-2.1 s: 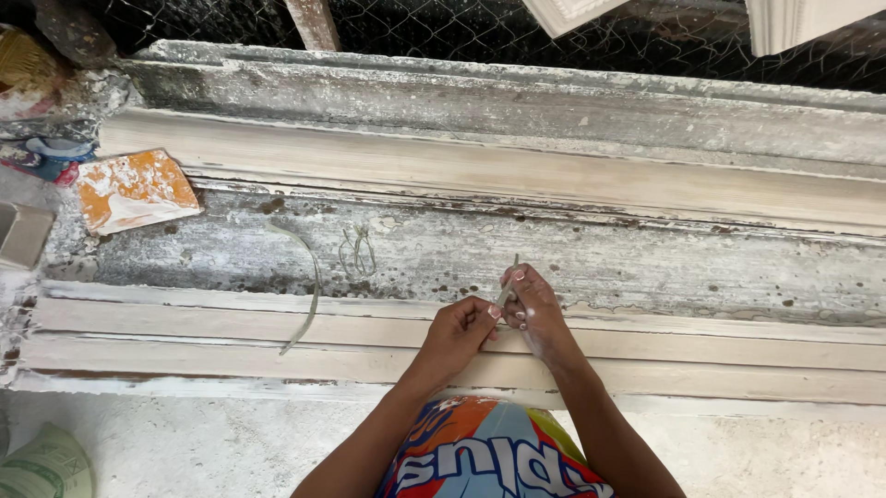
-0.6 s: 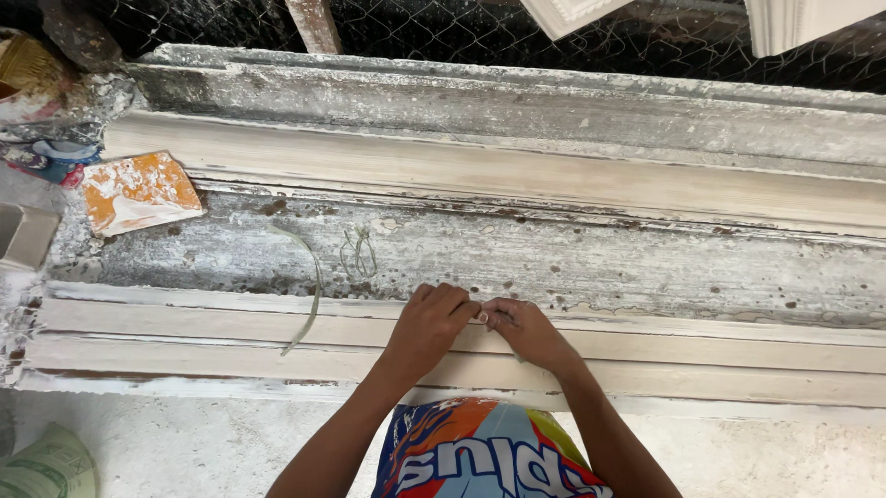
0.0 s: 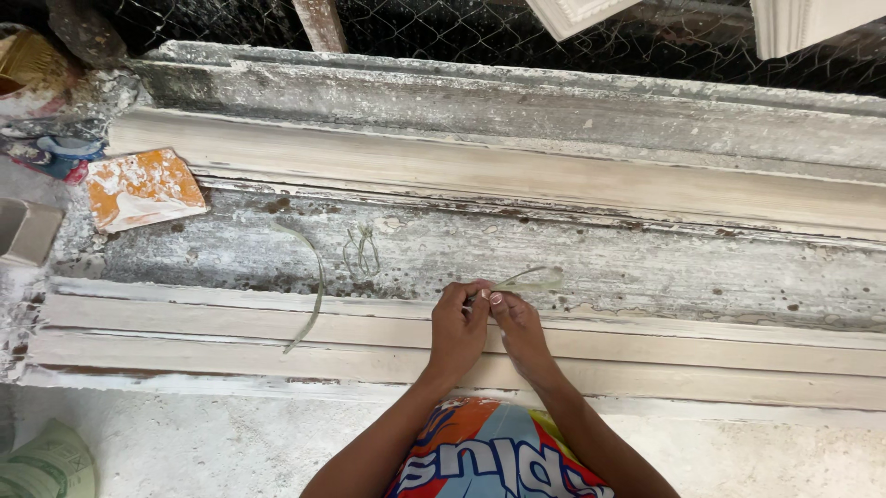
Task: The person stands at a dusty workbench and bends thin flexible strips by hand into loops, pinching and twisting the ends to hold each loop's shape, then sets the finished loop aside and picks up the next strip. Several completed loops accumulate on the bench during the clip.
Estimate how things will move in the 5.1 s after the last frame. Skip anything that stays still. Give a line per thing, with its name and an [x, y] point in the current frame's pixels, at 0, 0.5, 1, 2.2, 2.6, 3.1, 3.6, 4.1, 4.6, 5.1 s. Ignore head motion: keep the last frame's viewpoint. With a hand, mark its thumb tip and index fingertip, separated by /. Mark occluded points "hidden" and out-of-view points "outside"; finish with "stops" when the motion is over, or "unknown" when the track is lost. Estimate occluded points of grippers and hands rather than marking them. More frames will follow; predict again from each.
short green plastic strip: [515, 278] [516, 272] [498, 271] [508, 315] [518, 307] [510, 294] [505, 297] [493, 289] [491, 299] [496, 294]
left hand: [486, 293]/[486, 291] [491, 310]/[493, 305] [500, 322]/[505, 308] [508, 296]/[512, 305] [510, 297]/[510, 298] [504, 301]/[505, 295] [498, 308]/[504, 304] [486, 294]/[495, 296] [488, 296]/[491, 297] [497, 296]/[497, 298]
right hand: [492, 296]/[473, 297] [502, 289]/[489, 288] [505, 296]/[501, 297] [517, 301]/[520, 295] [522, 307]/[531, 300] [514, 298]/[514, 292] [506, 297]/[504, 290] [495, 311]/[495, 287] [499, 301]/[498, 296] [503, 301]/[502, 299]

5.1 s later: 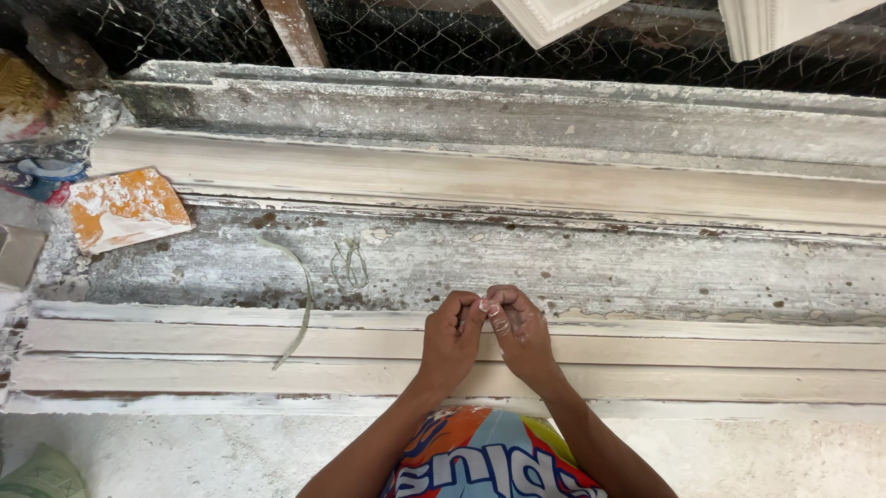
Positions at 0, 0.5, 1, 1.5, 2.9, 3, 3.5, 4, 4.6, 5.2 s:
short green plastic strip: [483, 303] [493, 306] [501, 297] [492, 313] [467, 320] [465, 326] [512, 333] [471, 324] [511, 331] [460, 301]
left hand: [484, 305]/[484, 306] [489, 310]/[493, 307] [485, 315]/[491, 307] [476, 316]/[477, 329] [469, 308]/[480, 298] [455, 298]/[466, 294] [500, 357]/[515, 366] [464, 303]/[470, 294] [506, 367]/[505, 370] [457, 302]/[461, 293]
right hand: [490, 309]/[490, 308] [500, 304]/[500, 301] [514, 295]/[523, 279] [506, 314]/[503, 321] [494, 343]/[507, 343] [490, 352]/[500, 355] [533, 305]/[536, 311] [489, 341]/[497, 344] [525, 305]/[531, 308] [512, 321]/[516, 325]

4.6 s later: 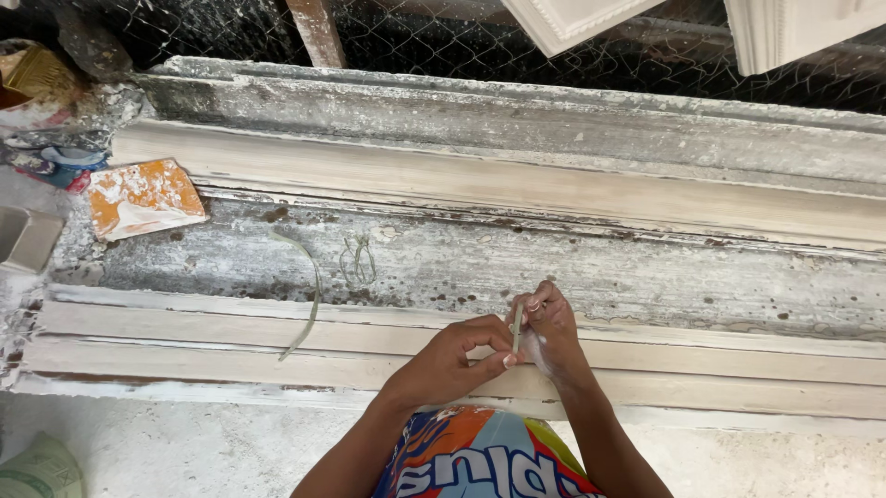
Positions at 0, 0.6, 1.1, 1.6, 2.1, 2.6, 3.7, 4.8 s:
short green plastic strip: [516, 329] [467, 298] [505, 328] [448, 299] [483, 333] [449, 331] [357, 268] [432, 255]
tied green strip loops: [359, 259] [359, 259] [359, 259] [359, 259] [359, 259] [359, 259] [354, 256] [417, 255]
left hand: [511, 362]/[510, 366] [464, 299]/[468, 291] [497, 354]/[490, 355] [459, 294]/[455, 282] [476, 342]/[468, 341] [455, 336]/[455, 328] [364, 290]/[363, 286] [417, 243]/[427, 235]
right hand: [531, 305]/[537, 308] [518, 320]/[521, 324] [529, 315]/[533, 315] [503, 325]/[511, 327] [506, 315]/[511, 317] [503, 324]/[507, 325] [465, 322]/[459, 321] [449, 271]/[448, 274]

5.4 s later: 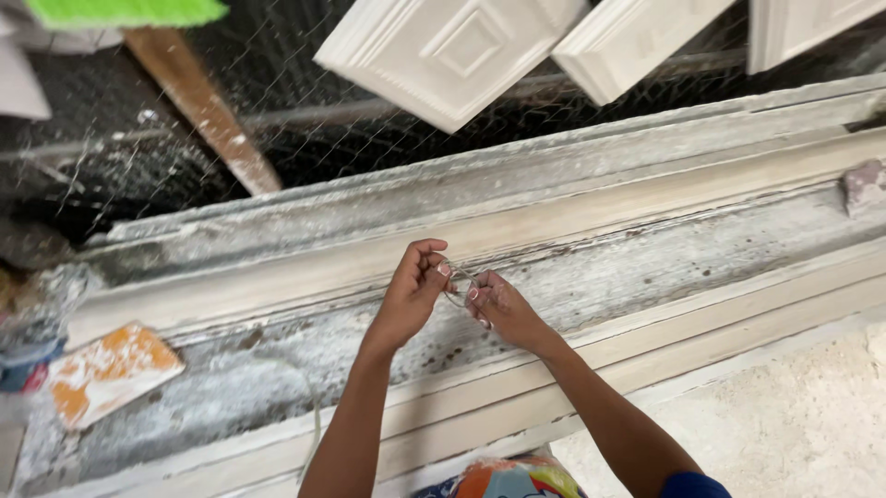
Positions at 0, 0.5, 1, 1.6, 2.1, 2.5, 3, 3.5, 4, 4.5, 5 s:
short green plastic strip: [458, 288] outside outside hidden hidden hidden hidden hidden hidden hidden hidden
tied green strip loops: [458, 290] outside outside hidden hidden hidden hidden hidden hidden hidden hidden
long green plastic strip: [316, 415] [316, 415] [316, 415] [316, 415] [379, 372] [450, 357] [436, 342] [429, 365] [452, 362] [449, 360] [464, 363]
left hand: [447, 266]/[447, 246] outside outside [395, 304]/[386, 294] [376, 380]/[368, 365] [449, 394]/[448, 393] [434, 357]/[427, 341] [423, 369]/[428, 359] [443, 376]/[440, 358] [445, 376]/[443, 366] [406, 365]/[406, 363]
right hand: [472, 289]/[474, 295] [708, 22]/[686, 37] outside [537, 199]/[534, 204] [460, 369]/[451, 369] [454, 343]/[448, 348] [447, 363]/[452, 359] [445, 365]/[442, 367] [457, 376]/[454, 362] [456, 375]/[456, 369] [487, 344]/[487, 351]

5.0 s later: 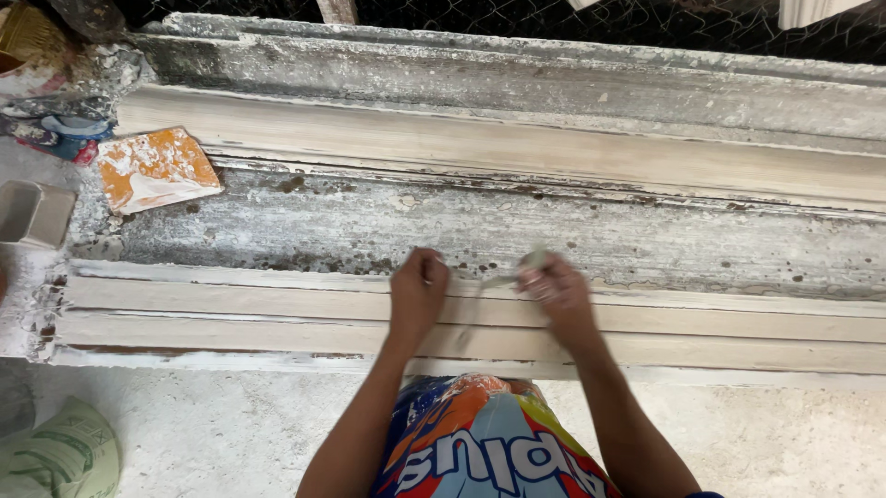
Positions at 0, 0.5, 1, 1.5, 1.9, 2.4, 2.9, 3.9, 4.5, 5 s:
long green plastic strip: [498, 281] [721, 261] [510, 277] [483, 298] [483, 295] [479, 303] [500, 291] [504, 282] [473, 283] [486, 280]
thin split green strand: hidden [363, 231] [385, 254] stops
left hand: [437, 262]/[436, 260] [365, 219]/[363, 223] [486, 293]/[490, 270] [475, 295]/[482, 288] [477, 293]/[483, 285] [475, 293]/[470, 281] [448, 263]/[448, 261] [397, 233]/[402, 204] [465, 285]/[466, 271] [449, 260]/[450, 255]
right hand: [530, 271]/[527, 277] [804, 270]/[794, 270] [516, 284]/[508, 286] [494, 287]/[493, 281] [492, 289]/[486, 280] [480, 293]/[485, 285] [531, 283]/[529, 286] [518, 272]/[514, 268] [477, 284]/[481, 281] [504, 275]/[501, 274]

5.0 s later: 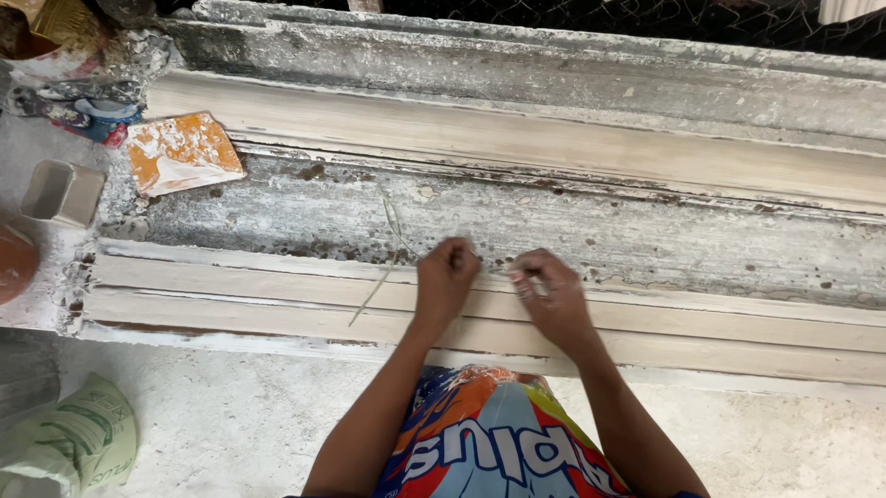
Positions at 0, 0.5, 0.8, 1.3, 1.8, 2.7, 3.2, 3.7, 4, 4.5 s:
long green plastic strip: [504, 273] [743, 241] [594, 283] [527, 269] [498, 267] [499, 296] [509, 276] [574, 269] [602, 266] [702, 314]
thin split green strand: hidden [390, 234] [422, 267] [415, 263] stops
left hand: [466, 252]/[467, 247] [377, 211]/[374, 211] [410, 221]/[389, 195] [498, 302]/[509, 297] [492, 282]/[506, 299] [478, 305]/[495, 289] [488, 274]/[492, 271] [532, 295]/[530, 296] [585, 311]/[582, 305] [759, 368]/[774, 365]
right hand: [522, 268]/[519, 267] [804, 261]/[793, 260] [635, 243]/[631, 253] [537, 241]/[537, 247] [516, 253]/[498, 258] [502, 300]/[498, 303] [542, 278]/[532, 265] [543, 288]/[527, 281] [584, 284]/[568, 285] [695, 348]/[682, 346]

